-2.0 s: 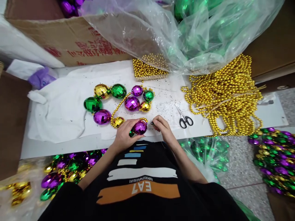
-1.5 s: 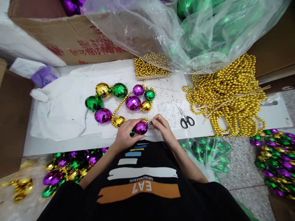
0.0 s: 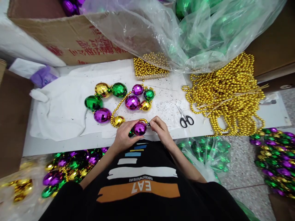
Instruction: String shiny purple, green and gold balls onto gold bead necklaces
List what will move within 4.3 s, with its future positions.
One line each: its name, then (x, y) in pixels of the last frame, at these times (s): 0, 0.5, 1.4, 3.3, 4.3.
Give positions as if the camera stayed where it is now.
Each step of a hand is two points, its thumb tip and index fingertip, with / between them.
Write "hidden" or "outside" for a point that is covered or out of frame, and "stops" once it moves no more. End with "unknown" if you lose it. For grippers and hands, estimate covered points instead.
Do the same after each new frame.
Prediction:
purple, green and gold ball necklace: (123, 107) (122, 107) (40, 140) outside (72, 170)
green lighter: (150, 125) (153, 125) (166, 114) stops
left hand: (144, 136)/(140, 121) (143, 136)/(139, 121) outside outside (87, 149)/(82, 148)
right hand: (150, 121)/(152, 126) (155, 119)/(153, 126) (43, 172)/(63, 152) (108, 136)/(112, 134) (128, 130)/(129, 130)

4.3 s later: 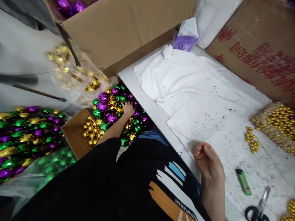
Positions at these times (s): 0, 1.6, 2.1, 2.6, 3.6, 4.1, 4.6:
right hand: (203, 144)/(200, 144) (143, 135)/(138, 131) (155, 134)/(160, 135) (274, 185)/(266, 179) unknown

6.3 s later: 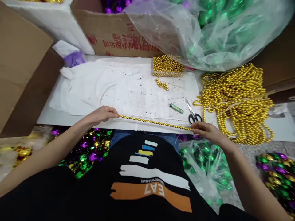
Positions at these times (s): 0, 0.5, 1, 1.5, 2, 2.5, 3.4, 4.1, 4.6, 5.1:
gold bead strand on thread: (155, 122) (157, 132) (158, 136) (145, 132) (141, 129) (143, 129) (145, 130) (149, 132) (143, 129) (141, 129)
left hand: (119, 115)/(118, 116) (120, 130)/(118, 131) (118, 135)/(116, 137) (106, 131)/(104, 133) (111, 128)/(107, 130) (112, 128)/(109, 130) (112, 129)/(108, 130) (107, 129)/(107, 131) stops
right hand: (190, 129)/(191, 130) (191, 134)/(193, 137) (194, 139)/(194, 139) (179, 134)/(180, 134) (184, 133)/(185, 132) (193, 134)/(191, 131) (188, 132)/(188, 133) (186, 134)/(188, 135) (190, 131)/(189, 132) (188, 132)/(188, 134)

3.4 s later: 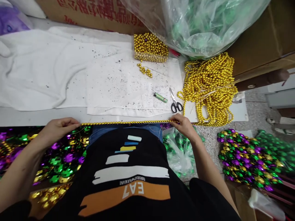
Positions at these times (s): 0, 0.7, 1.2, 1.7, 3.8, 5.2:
gold bead strand on thread: (125, 123) (129, 125) (122, 122) (121, 123) (130, 105) (124, 99)
left hand: (83, 127)/(78, 128) (76, 127)/(76, 129) (76, 124)/(77, 126) (77, 124)/(75, 127) (75, 94)/(75, 97) (157, 106)/(155, 109)
right hand: (168, 120)/(168, 122) (166, 123)/(168, 123) (170, 120)/(169, 120) (168, 121)/(168, 123) (181, 110)/(178, 111) (181, 110)/(182, 111)

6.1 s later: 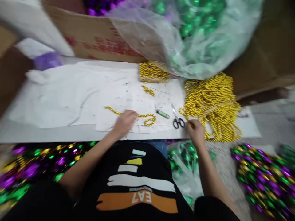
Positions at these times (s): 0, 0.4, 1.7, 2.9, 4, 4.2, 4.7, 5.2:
gold bead strand on thread: (136, 115) (136, 114) (135, 113) (141, 113) (137, 118) (128, 118) (129, 119) (132, 116)
left hand: (136, 118)/(139, 117) (96, 123)/(101, 118) (99, 101)/(98, 99) (116, 105)/(116, 106) (128, 102)/(125, 105) (119, 84)/(115, 88) (120, 87)/(116, 88) (120, 89)/(116, 91)
right hand: (189, 124)/(187, 124) (190, 123)/(188, 122) (190, 94)/(186, 96) (165, 117)/(160, 116) (149, 111)/(149, 117) (137, 102)/(135, 109) (142, 83)/(142, 87) (171, 86)/(170, 90)

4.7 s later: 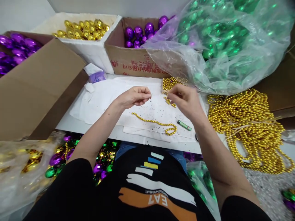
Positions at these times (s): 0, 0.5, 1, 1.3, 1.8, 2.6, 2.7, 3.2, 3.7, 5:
gold bead strand on thread: (157, 123) (155, 122) (160, 122) (161, 121) (164, 121) (168, 123) (168, 124) (171, 124) (167, 122) (164, 124)
black-handled scissors: (203, 132) (203, 132) (203, 132) (202, 131) (200, 131) (206, 126) (202, 127) (186, 122) (210, 130) (207, 131)
left hand: (152, 97)/(148, 97) (148, 98)/(144, 100) (162, 102)/(158, 104) (161, 104)/(156, 105) (161, 103)/(156, 105) (164, 108)/(159, 110) (166, 111)/(161, 112) (174, 116)/(169, 116) (154, 102)/(150, 104) (152, 102)/(149, 105)
right hand: (170, 95)/(171, 98) (195, 99)/(193, 102) (161, 100)/(161, 102) (173, 103)/(172, 105) (204, 134)/(204, 131) (208, 130)/(207, 123) (203, 128)/(200, 122) (189, 126)/(186, 121) (211, 132)/(210, 127) (210, 162)/(212, 168)

